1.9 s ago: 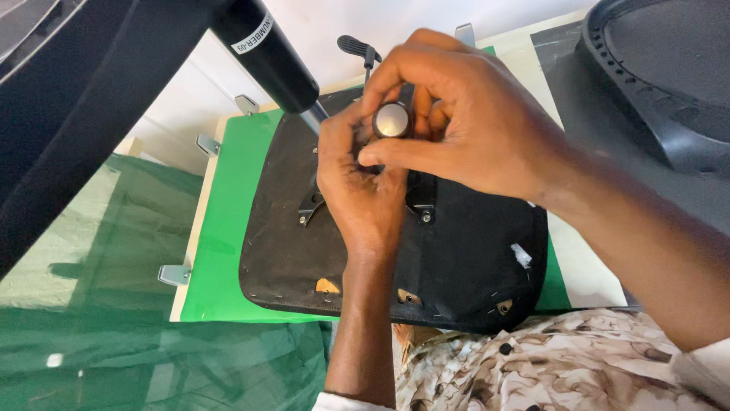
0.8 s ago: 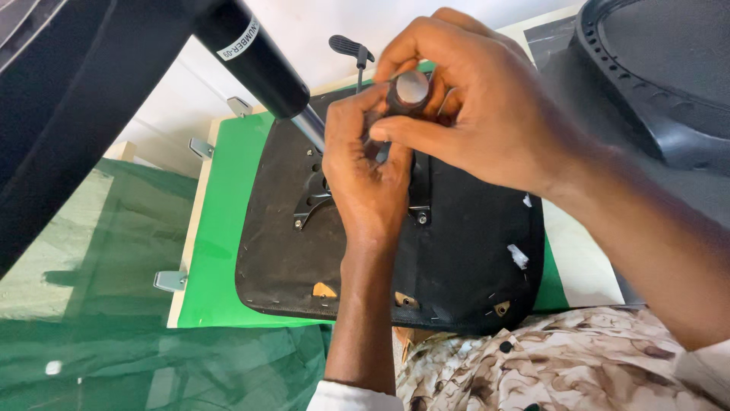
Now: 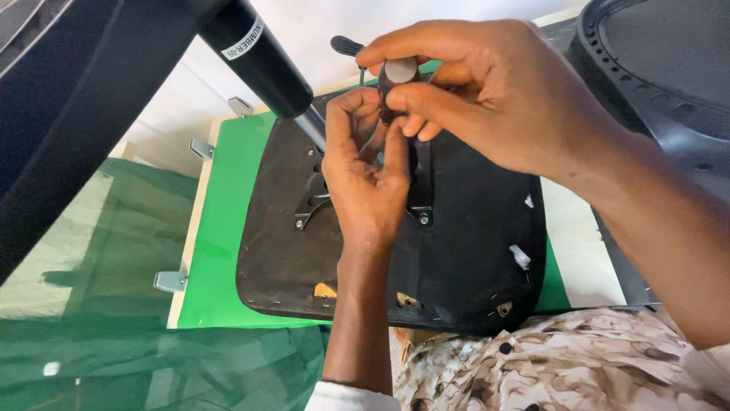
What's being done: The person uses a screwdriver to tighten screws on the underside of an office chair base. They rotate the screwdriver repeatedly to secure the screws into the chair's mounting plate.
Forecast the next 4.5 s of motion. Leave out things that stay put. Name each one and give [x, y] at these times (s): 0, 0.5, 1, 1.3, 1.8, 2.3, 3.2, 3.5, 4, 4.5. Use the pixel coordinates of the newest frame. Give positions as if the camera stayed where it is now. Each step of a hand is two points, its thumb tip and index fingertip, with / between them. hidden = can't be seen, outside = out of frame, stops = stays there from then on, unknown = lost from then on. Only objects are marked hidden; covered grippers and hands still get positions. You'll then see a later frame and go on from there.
screwdriver with black and red handle and silver cap: [394, 94] [393, 95] [393, 97] [388, 111] [402, 97] [387, 97] [425, 91] [389, 86] [389, 96] [402, 91]
left hand: [402, 122]/[379, 92] [408, 121]/[366, 84] [396, 121]/[370, 93] [401, 130]/[378, 107] [422, 132]/[389, 93] [419, 132]/[379, 104] [417, 125]/[393, 97] [404, 115]/[383, 82] [400, 123]/[383, 90] [408, 119]/[396, 90]
right hand: [406, 100]/[374, 62] [407, 105]/[375, 71] [409, 111]/[368, 69] [377, 134]/[398, 90] [385, 118]/[407, 73] [376, 127]/[376, 82] [384, 112]/[397, 82] [404, 96]/[372, 50] [408, 98]/[377, 63] [408, 103]/[383, 74]

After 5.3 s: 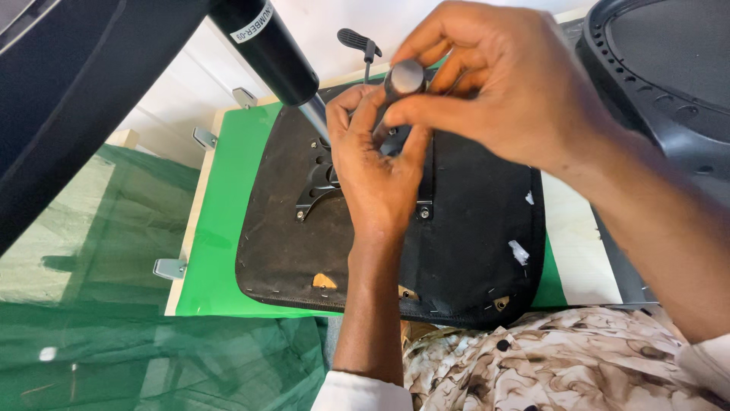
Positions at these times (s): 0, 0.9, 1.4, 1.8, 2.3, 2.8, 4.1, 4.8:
screwdriver with black and red handle and silver cap: [400, 91] [418, 87] [425, 84] [412, 78] [394, 83] [396, 80] [405, 82] [403, 70]
left hand: [422, 122]/[396, 85] [419, 113]/[394, 86] [424, 116]/[410, 79] [416, 109]/[397, 81] [404, 109]/[387, 89] [407, 110]/[388, 80] [412, 106]/[402, 75] [414, 102]/[403, 78]
right hand: [394, 107]/[390, 58] [404, 119]/[396, 62] [401, 108]/[431, 60] [407, 86]/[395, 51] [425, 75]/[386, 44] [409, 85]/[384, 23] [433, 82]/[398, 39] [411, 84]/[411, 54]

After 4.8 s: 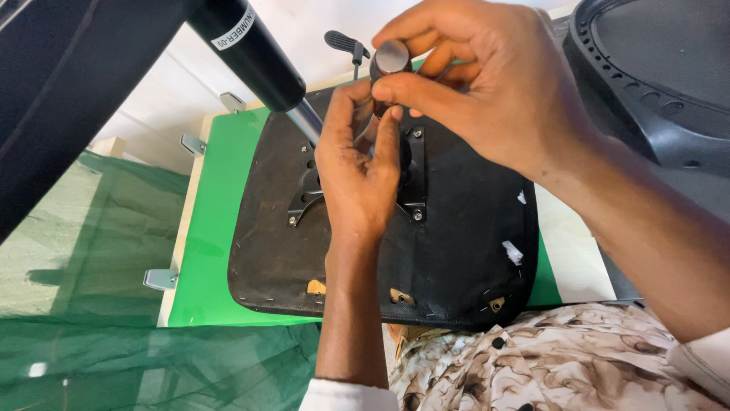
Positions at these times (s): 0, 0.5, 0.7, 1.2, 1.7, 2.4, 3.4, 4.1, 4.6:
screwdriver with black and red handle and silver cap: [387, 75] [389, 83] [403, 77] [392, 94] [391, 91] [393, 99] [399, 95] [399, 93] [408, 98]
left hand: [400, 107]/[388, 82] [400, 105]/[377, 89] [423, 121]/[394, 91] [410, 124]/[380, 97] [396, 116]/[368, 82] [411, 133]/[385, 93] [404, 117]/[390, 92] [408, 114]/[388, 101] [412, 126]/[395, 96]
right hand: [394, 89]/[393, 59] [411, 86]/[383, 50] [388, 87]/[412, 51] [388, 116]/[382, 67] [408, 107]/[376, 62] [386, 122]/[400, 80] [401, 108]/[391, 72] [403, 101]/[390, 66] [391, 119]/[408, 80]

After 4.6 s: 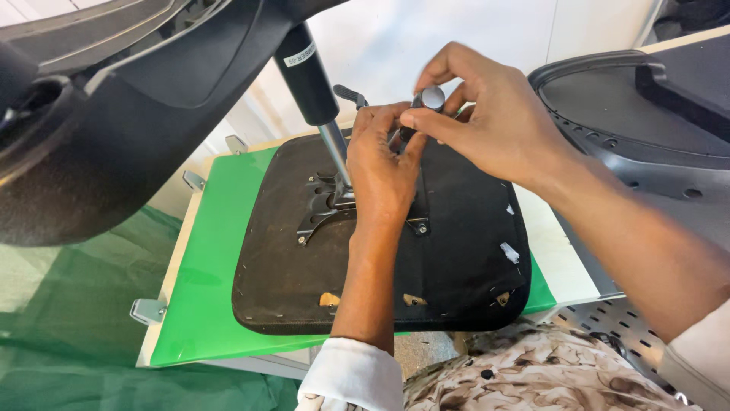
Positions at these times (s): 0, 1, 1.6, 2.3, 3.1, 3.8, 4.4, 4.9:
screwdriver with black and red handle and silver cap: [422, 108] [414, 101] [416, 96] [414, 94] [418, 97] [416, 96] [420, 99] [431, 105]
left hand: [422, 135]/[409, 108] [419, 124]/[399, 105] [423, 126]/[406, 86] [424, 120]/[398, 96] [423, 120]/[409, 92] [424, 119]/[400, 101] [427, 115]/[409, 101] [433, 121]/[415, 94]
right hand: [410, 122]/[425, 91] [405, 113]/[414, 78] [415, 109]/[421, 78] [417, 101]/[401, 73] [430, 100]/[408, 63] [419, 100]/[407, 70] [446, 100]/[405, 66] [423, 83]/[452, 63]

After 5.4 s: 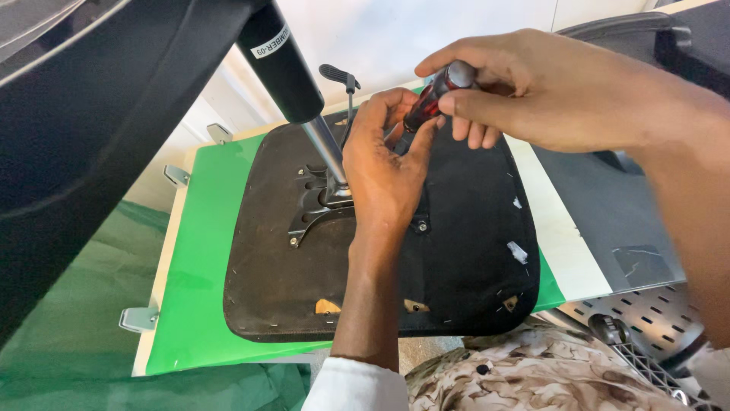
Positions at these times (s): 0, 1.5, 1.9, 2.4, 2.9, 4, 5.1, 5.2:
screwdriver with black and red handle and silver cap: [430, 100] [435, 95] [438, 92] [432, 101] [423, 101] [424, 113] [412, 127] [414, 123]
left hand: [436, 121]/[412, 98] [438, 117]/[422, 84] [434, 118]/[423, 94] [436, 123]/[414, 99] [424, 118]/[404, 96] [443, 135]/[413, 101] [410, 143]/[397, 121] [411, 141]/[401, 110]
right hand: [435, 98]/[416, 69] [433, 95]/[443, 74] [424, 98]/[437, 45] [423, 114]/[426, 67] [429, 97]/[442, 89] [426, 93]/[468, 115] [409, 158]/[396, 102] [402, 151]/[401, 108]

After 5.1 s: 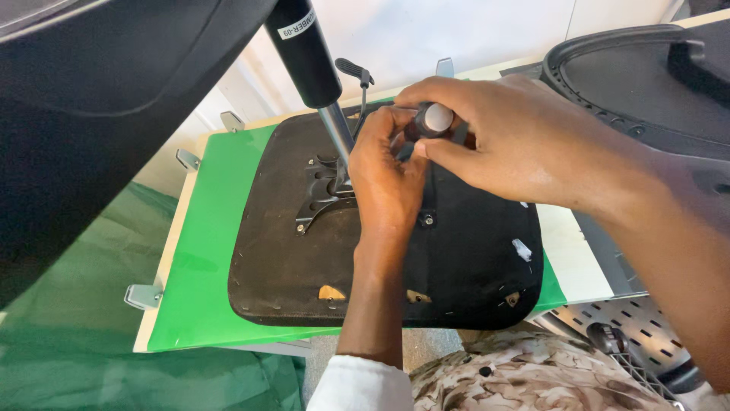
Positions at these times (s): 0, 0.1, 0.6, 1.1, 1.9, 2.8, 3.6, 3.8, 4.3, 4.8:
screwdriver with black and red handle and silver cap: [427, 124] [429, 120] [440, 110] [415, 124] [429, 122] [431, 114] [428, 112] [426, 123] [425, 113] [432, 107]
left hand: [423, 141]/[412, 119] [425, 139]/[417, 107] [431, 134]/[420, 105] [430, 137]/[404, 116] [436, 134]/[414, 105] [432, 136]/[416, 106] [432, 129]/[414, 101] [426, 139]/[417, 109] [425, 137]/[412, 107] [429, 133]/[416, 100]
right hand: [423, 154]/[413, 99] [416, 147]/[417, 105] [425, 130]/[416, 62] [404, 135]/[372, 105] [415, 138]/[438, 118] [437, 134]/[449, 96] [429, 124]/[403, 99] [421, 146]/[434, 105] [427, 135]/[423, 100] [440, 128]/[427, 92]

